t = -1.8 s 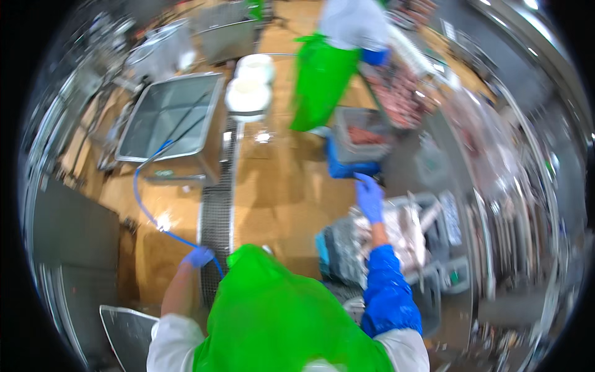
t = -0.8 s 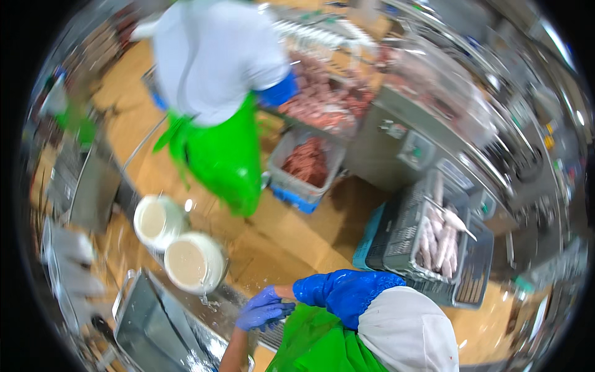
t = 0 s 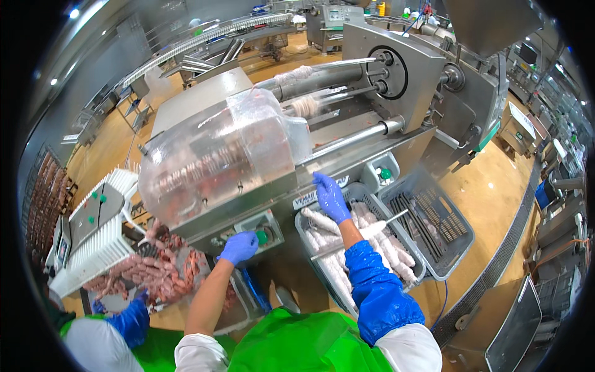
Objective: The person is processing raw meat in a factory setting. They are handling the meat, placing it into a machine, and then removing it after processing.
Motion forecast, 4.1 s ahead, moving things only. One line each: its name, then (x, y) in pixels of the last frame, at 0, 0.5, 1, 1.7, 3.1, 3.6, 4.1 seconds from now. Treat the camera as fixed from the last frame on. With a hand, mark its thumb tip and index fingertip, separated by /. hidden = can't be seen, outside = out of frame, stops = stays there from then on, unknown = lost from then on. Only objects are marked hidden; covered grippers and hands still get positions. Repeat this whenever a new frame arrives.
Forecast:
left hand: (256, 243)/(253, 244) (260, 247)/(254, 246) (261, 243)/(254, 245) (262, 251)/(260, 250) (266, 238)/(262, 239) (310, 205)/(322, 207) (201, 257)/(206, 263)
right hand: (319, 185)/(316, 176) (306, 126)/(302, 126) (320, 125)/(317, 124) (284, 134)/(289, 129) (313, 178)/(313, 169) (314, 188)/(315, 184) (349, 197)/(349, 197)

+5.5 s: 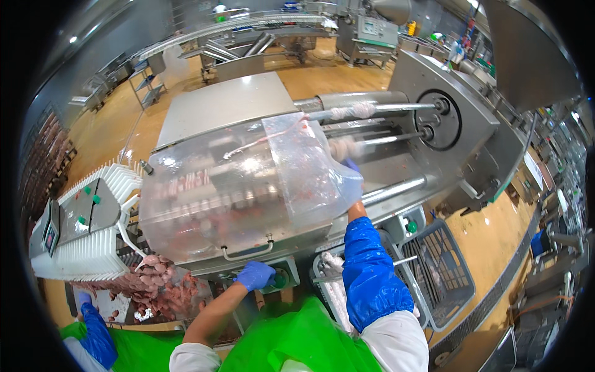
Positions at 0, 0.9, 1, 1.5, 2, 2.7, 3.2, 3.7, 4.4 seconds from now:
left hand: (272, 283)/(268, 278) (289, 278)/(285, 270) (285, 276)/(280, 269) (286, 276)/(282, 269) (284, 278)/(282, 274) (279, 279)/(278, 275) (271, 281)/(270, 278) stops
right hand: (344, 166)/(339, 161) (299, 180)/(299, 178) (287, 183)/(287, 181) (304, 186)/(305, 182) (379, 185)/(382, 180) (379, 185)/(384, 177) (372, 185)/(372, 181) (376, 186)/(375, 180) (401, 210)/(403, 215)

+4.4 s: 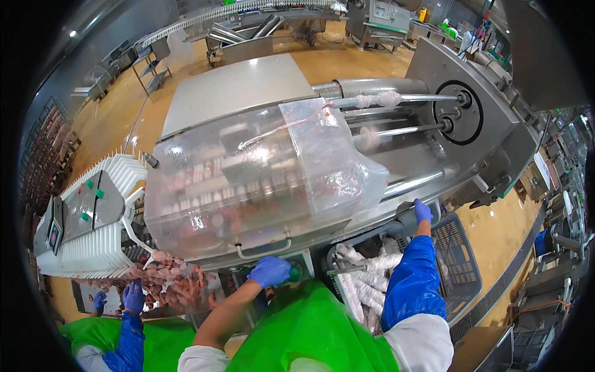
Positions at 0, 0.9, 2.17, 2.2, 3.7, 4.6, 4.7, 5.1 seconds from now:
long metal rod: (364, 268) (364, 268) (364, 268) (364, 268) (364, 268) (381, 262) (379, 259) (398, 229)
white bunched sausage casing: (383, 263) (383, 263) (383, 263) (383, 263) (383, 263) (384, 258) (378, 255) (398, 213)
left hand: (287, 275)/(283, 272) (290, 278)/(286, 274) (288, 280)/(281, 276) (288, 280)/(281, 276) (292, 280)/(289, 276) (324, 286)/(322, 280) (334, 275)/(331, 261) (348, 258)/(329, 255)
right hand: (416, 201)/(418, 206) (416, 220)/(421, 220) (414, 221)/(419, 218) (413, 221)/(419, 218) (353, 143)/(350, 124) (394, 253)/(388, 249) (390, 250)/(384, 244) (428, 220)/(443, 202)

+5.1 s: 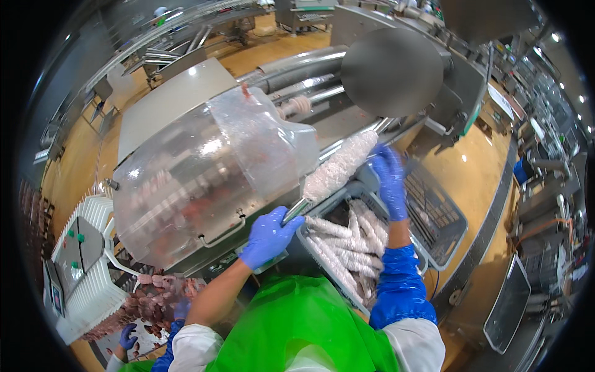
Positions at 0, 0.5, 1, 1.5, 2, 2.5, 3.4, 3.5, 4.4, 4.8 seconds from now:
long metal rod: (333, 175) (224, 174) (176, 134) (178, 141) (183, 140) (186, 145) (167, 155) (169, 152) (161, 158) (162, 156)
white bunched sausage casing: (340, 166) (243, 159) (178, 119) (177, 128) (192, 118) (197, 125) (180, 132) (201, 118) (277, 61) (314, 53)
small pink meat scrap: (245, 92) (245, 92) (250, 96) (280, 79) hidden hidden hidden hidden hidden hidden
left hand: (301, 221)/(285, 223) (211, 194)/(203, 180) (147, 197)/(138, 206) (144, 197)/(133, 207) (147, 179)/(136, 184) (152, 180)/(141, 185) (147, 178)/(135, 178) stops
right hand: (371, 164)/(383, 144) (283, 128)/(287, 126) (253, 94)/(246, 86) (282, 84)/(282, 80) (298, 126)/(295, 118) (311, 81)/(306, 61) (209, 133)/(200, 117) (270, 90)/(268, 81) (180, 154)/(169, 142) (308, 75)/(304, 66)

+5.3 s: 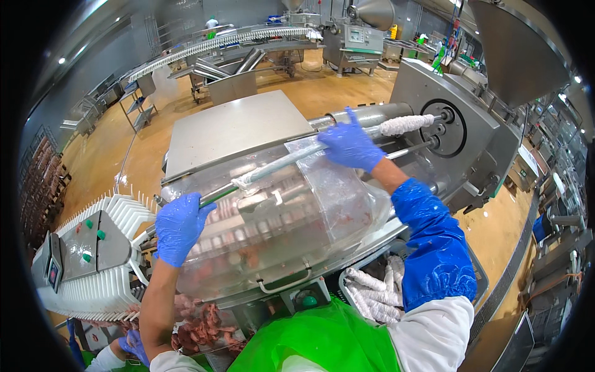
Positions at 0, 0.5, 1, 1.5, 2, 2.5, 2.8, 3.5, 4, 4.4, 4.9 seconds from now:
long metal rod: (228, 190) (159, 221) (169, 208) (189, 141) (432, 279) hidden hidden hidden hidden hidden hidden
white bunched sausage casing: (402, 126) (409, 121) (414, 136) (424, 147) (412, 126) (412, 121) (422, 125) (359, 143) (415, 121) stops
left hand: (212, 208)/(195, 208) (135, 247)/(122, 240) (147, 228)/(128, 225) (87, 179)/(79, 156) (361, 141)/(353, 138) (362, 134)/(349, 127) (353, 148)/(344, 147) (178, 233)/(173, 245) (262, 337)/(258, 334) (302, 314)/(290, 314) (300, 314)/(293, 313)
right hand: (326, 151)/(320, 141) (381, 133)/(380, 121) (212, 212)/(207, 192) (254, 183)/(254, 134) (442, 279)/(437, 279) (436, 121)/(437, 114) (441, 107)/(434, 112) (326, 294)/(326, 294) (380, 209)/(376, 210) (336, 193)/(332, 182) (427, 226)/(434, 217)

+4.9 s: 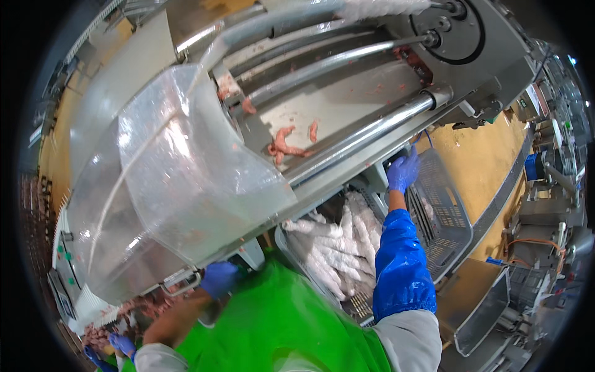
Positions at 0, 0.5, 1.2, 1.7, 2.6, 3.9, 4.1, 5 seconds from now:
pink sausage end scrap: (248, 107) (248, 107) (248, 107) (248, 107) (203, 45) (221, 50) (223, 51) (228, 54)
left hand: (239, 279)/(232, 277) (240, 275)/(238, 275) (246, 275)/(244, 274) (243, 277)/(240, 276) (163, 77)/(169, 73) (154, 298)/(148, 290) (112, 313)/(126, 313) (169, 88)/(170, 81)
right hand: (402, 158)/(413, 147) (405, 158)/(417, 144) (407, 160)/(418, 147) (392, 151)/(406, 141) (286, 193)/(287, 177) (315, 211)/(312, 217) (321, 117)/(319, 104) (339, 85)/(333, 87)

